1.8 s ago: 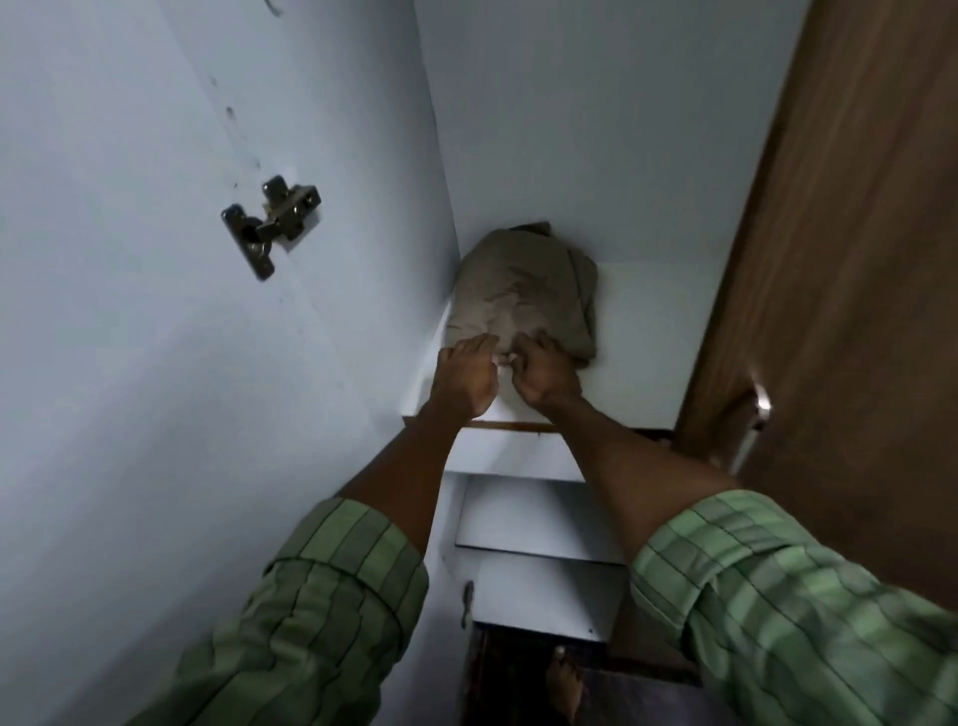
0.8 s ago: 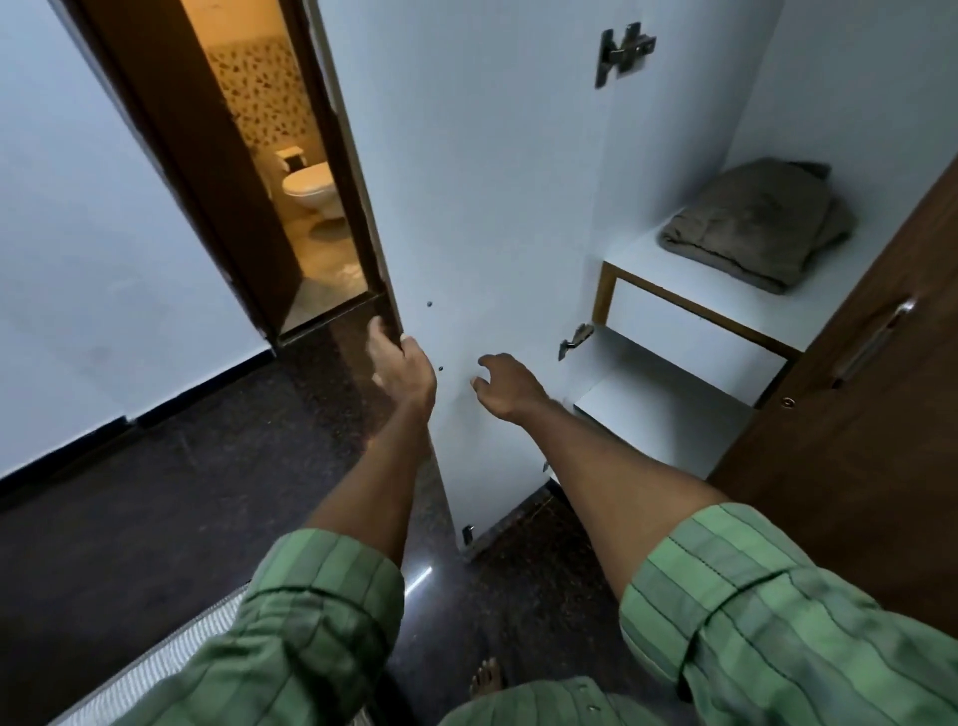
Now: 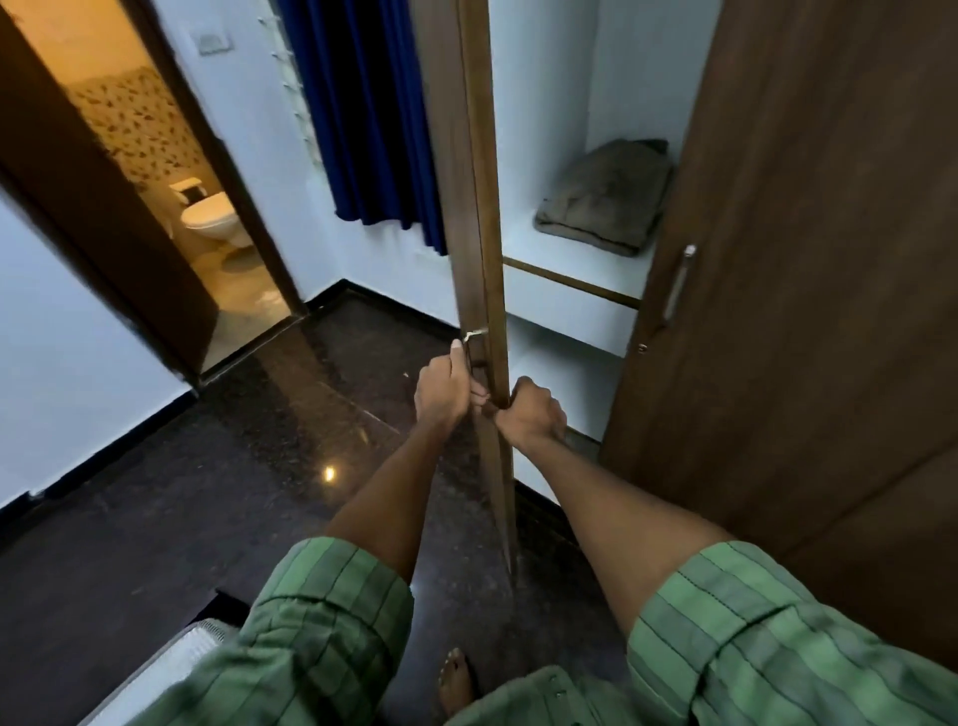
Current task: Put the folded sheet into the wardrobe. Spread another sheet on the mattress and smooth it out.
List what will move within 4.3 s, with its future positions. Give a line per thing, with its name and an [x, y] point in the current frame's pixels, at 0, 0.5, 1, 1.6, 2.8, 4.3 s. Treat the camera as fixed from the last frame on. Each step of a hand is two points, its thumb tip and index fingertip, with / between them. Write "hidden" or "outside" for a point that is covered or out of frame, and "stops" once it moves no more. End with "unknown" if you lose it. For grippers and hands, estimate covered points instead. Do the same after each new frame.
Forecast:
wooden wardrobe door with white inner face: [472, 240] [545, 194] [553, 158] [548, 306] hidden hidden
left hand: [454, 342]/[479, 392] [611, 302]/[594, 335] [607, 319]/[591, 327] [703, 570]/[686, 561] outside outside
right hand: [480, 401]/[511, 404] [616, 353]/[613, 367] [614, 350]/[621, 343] [747, 618]/[744, 624] outside outside

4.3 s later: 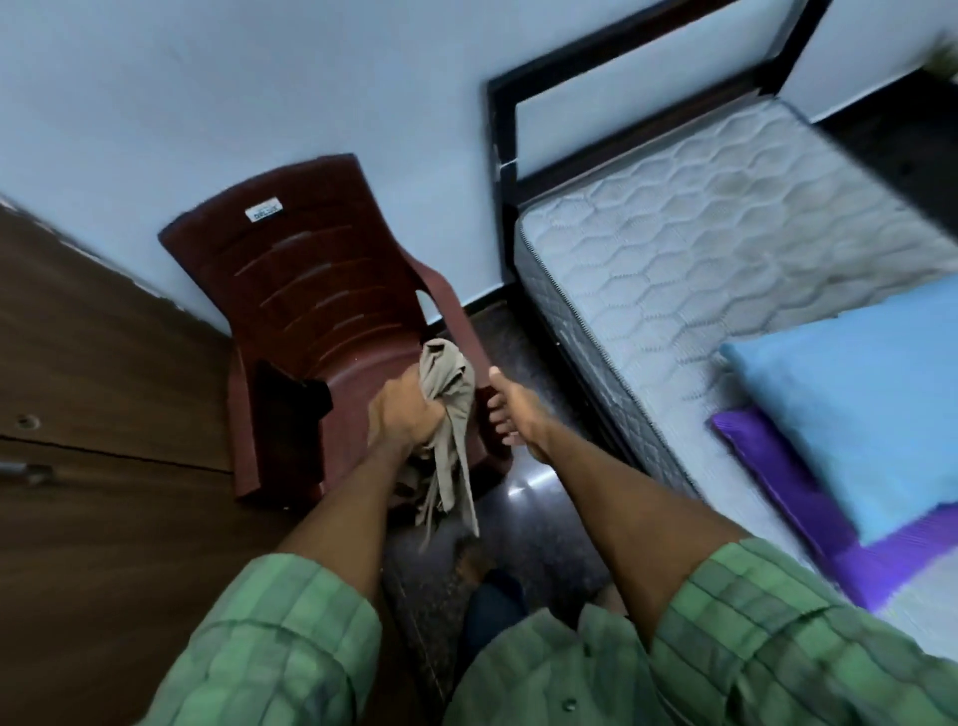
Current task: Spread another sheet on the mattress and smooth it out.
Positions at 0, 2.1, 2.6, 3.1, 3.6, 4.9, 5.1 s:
beige striped bedsheet: [446, 419] [726, 259] stops
light blue pillow: [865, 397] [865, 397] [865, 397] outside [942, 423] outside outside
purple pillow: [823, 524] [823, 524] [823, 524] outside [890, 609] outside outside
left hand: [434, 401]/[428, 381] [821, 211]/[823, 218] outside outside/[918, 339] [940, 391]/[882, 377] outside outside
right hand: [488, 369]/[484, 406] [825, 249]/[825, 244] outside outside outside outside outside

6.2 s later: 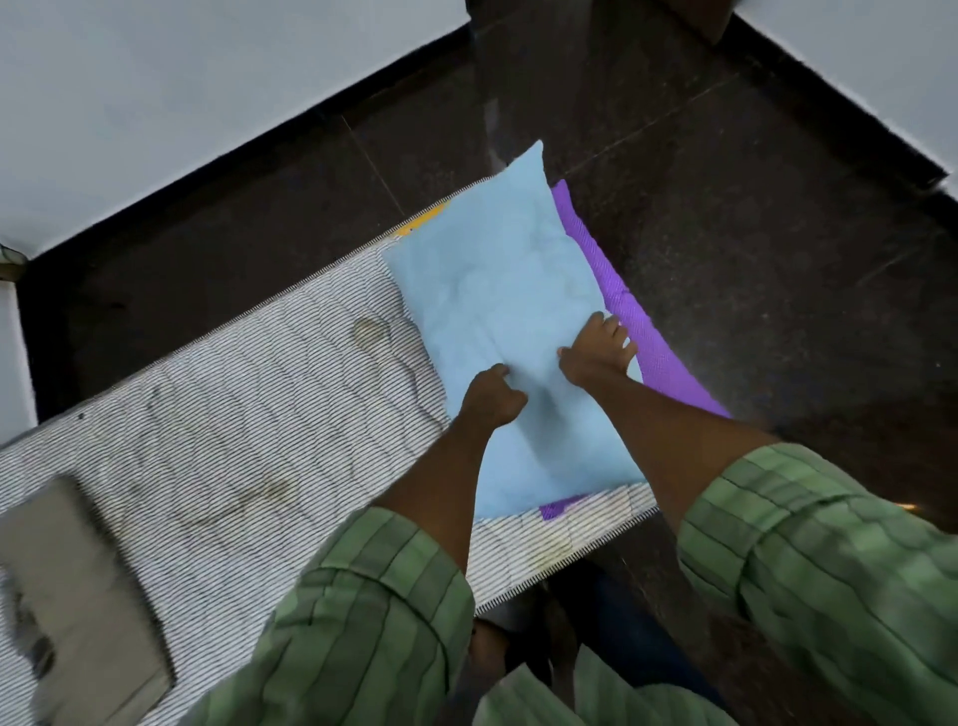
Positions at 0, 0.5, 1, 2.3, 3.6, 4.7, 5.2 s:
beige striped bedsheet: [82, 602] [82, 602] [82, 602] [82, 602] [82, 602] [86, 590] [120, 578]
light blue pillow: [516, 337] [527, 336] [546, 320] [638, 407] hidden hidden hidden
purple pillow: [636, 322] [640, 325] [663, 340] [510, 396] [510, 396] hidden hidden
left hand: [520, 394]/[502, 367] [509, 387]/[483, 383] [528, 334]/[531, 346] [449, 493]/[447, 480] outside [117, 643]/[132, 639] [110, 648]/[93, 653]
right hand: [560, 350]/[602, 318] [570, 350]/[598, 324] [624, 309]/[618, 300] [466, 485]/[482, 446] outside [133, 569]/[139, 547] [124, 633]/[156, 615]

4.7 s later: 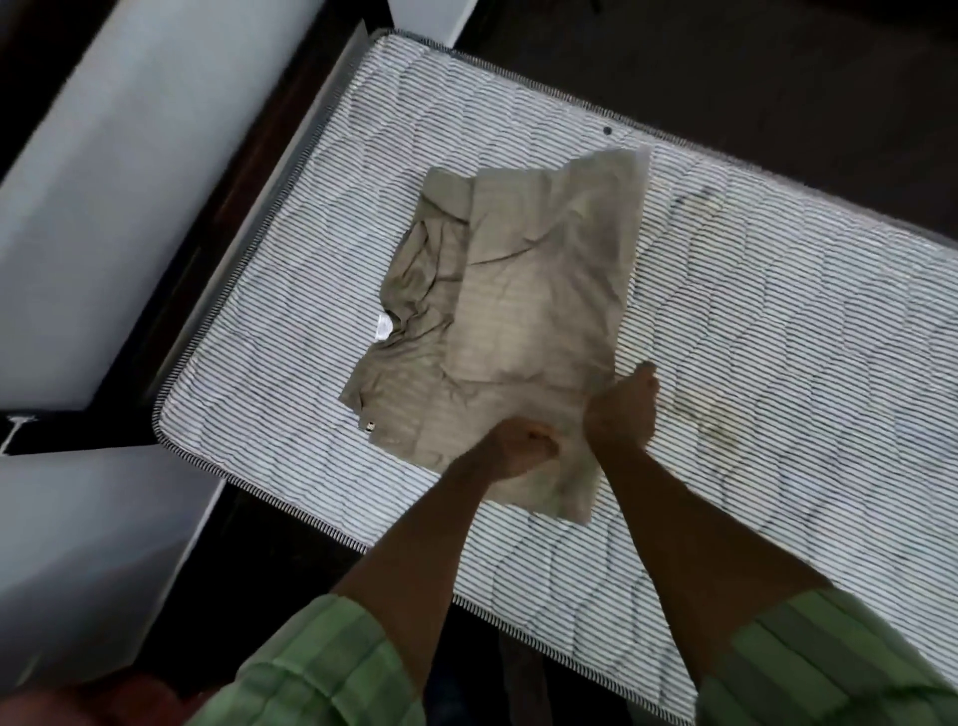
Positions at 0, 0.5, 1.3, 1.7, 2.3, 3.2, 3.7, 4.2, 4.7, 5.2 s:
beige striped bedsheet: [509, 329] [510, 334] [551, 342] [602, 367] [620, 378] [586, 353] [594, 364] [593, 339] [582, 343] [590, 352]
left hand: [559, 457]/[550, 454] [486, 410]/[457, 387] [631, 421]/[620, 394] [656, 442]/[651, 426] [458, 423]/[443, 408] [477, 397]/[475, 404] [526, 363]/[484, 330] [466, 335]/[476, 322] [485, 323]/[490, 320] [559, 365]/[538, 371]
right hand: [610, 391]/[633, 374] [499, 405]/[510, 405] [673, 393]/[682, 399] [803, 463]/[834, 445] [484, 431]/[479, 394] [545, 351]/[542, 356] [487, 417]/[489, 415] [507, 281]/[538, 264] [526, 310]/[515, 322] [581, 321]/[613, 336]

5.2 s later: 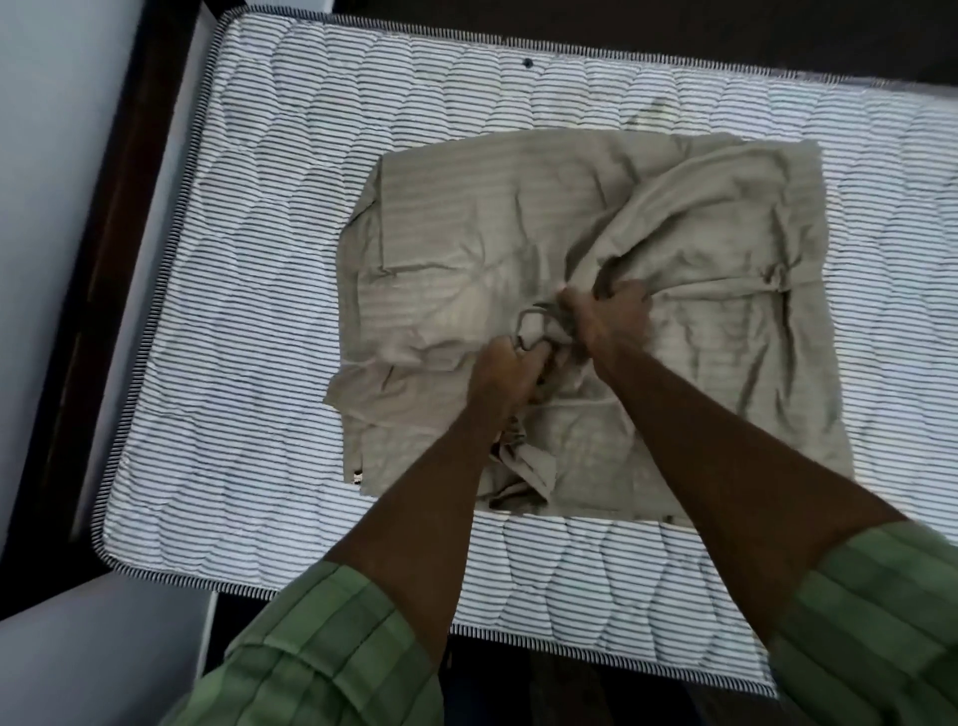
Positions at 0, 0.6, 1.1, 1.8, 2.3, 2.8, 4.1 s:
beige striped bedsheet: [584, 322] [640, 344] [719, 399] [847, 417] outside [897, 352] [600, 343]
left hand: [553, 347]/[529, 359] [704, 408]/[653, 420] [824, 392]/[834, 431] outside outside outside [420, 445]/[426, 431]
right hand: [563, 288]/[602, 295] [726, 413]/[719, 428] [781, 505]/[795, 437] outside outside outside [497, 429]/[497, 420]

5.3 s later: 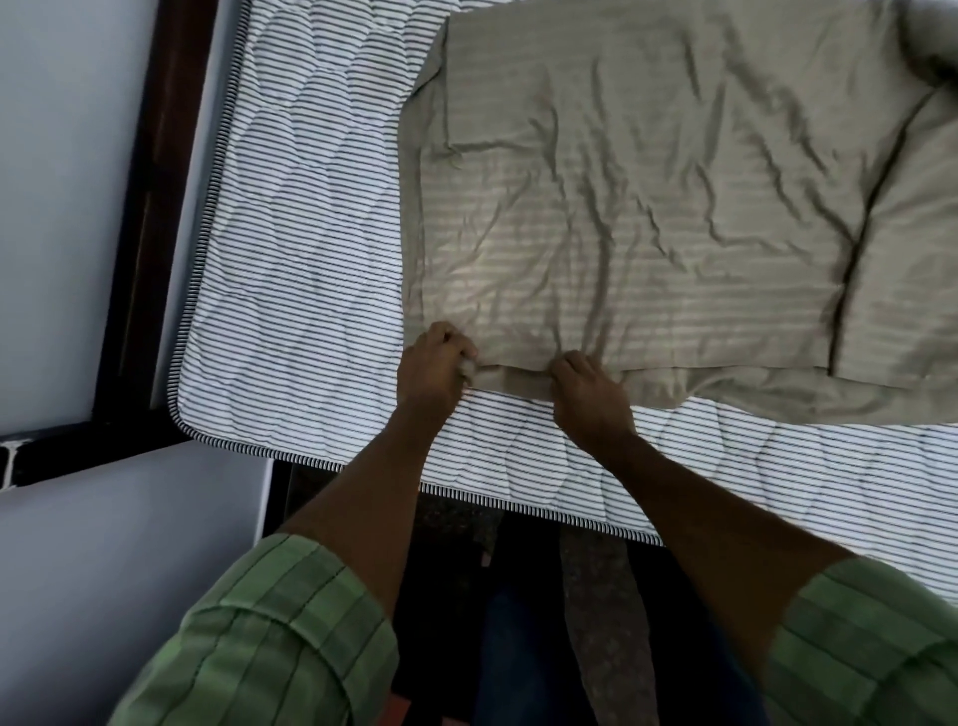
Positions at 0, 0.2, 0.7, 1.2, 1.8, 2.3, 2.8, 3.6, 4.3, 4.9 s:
beige striped bedsheet: [689, 210] [684, 211] [676, 206] [692, 195] [687, 194] [704, 200] [713, 202] [722, 220] [736, 283] [680, 296]
left hand: [467, 381]/[474, 358] [497, 400]/[481, 356] [456, 305]/[443, 312] [458, 258]/[458, 287] [448, 305]/[444, 309] [471, 294]/[448, 324] [466, 332]/[465, 326] [575, 290]/[562, 300] [490, 301]/[460, 322] [506, 286]/[474, 297]
right hand: [555, 387]/[553, 379] [549, 389]/[534, 363] [561, 315]/[560, 317] [555, 343]/[552, 337] [560, 384]/[548, 362] [574, 269]/[587, 283] [641, 320]/[641, 307] [549, 376]/[581, 324] [557, 411]/[553, 402] [611, 256]/[638, 170]

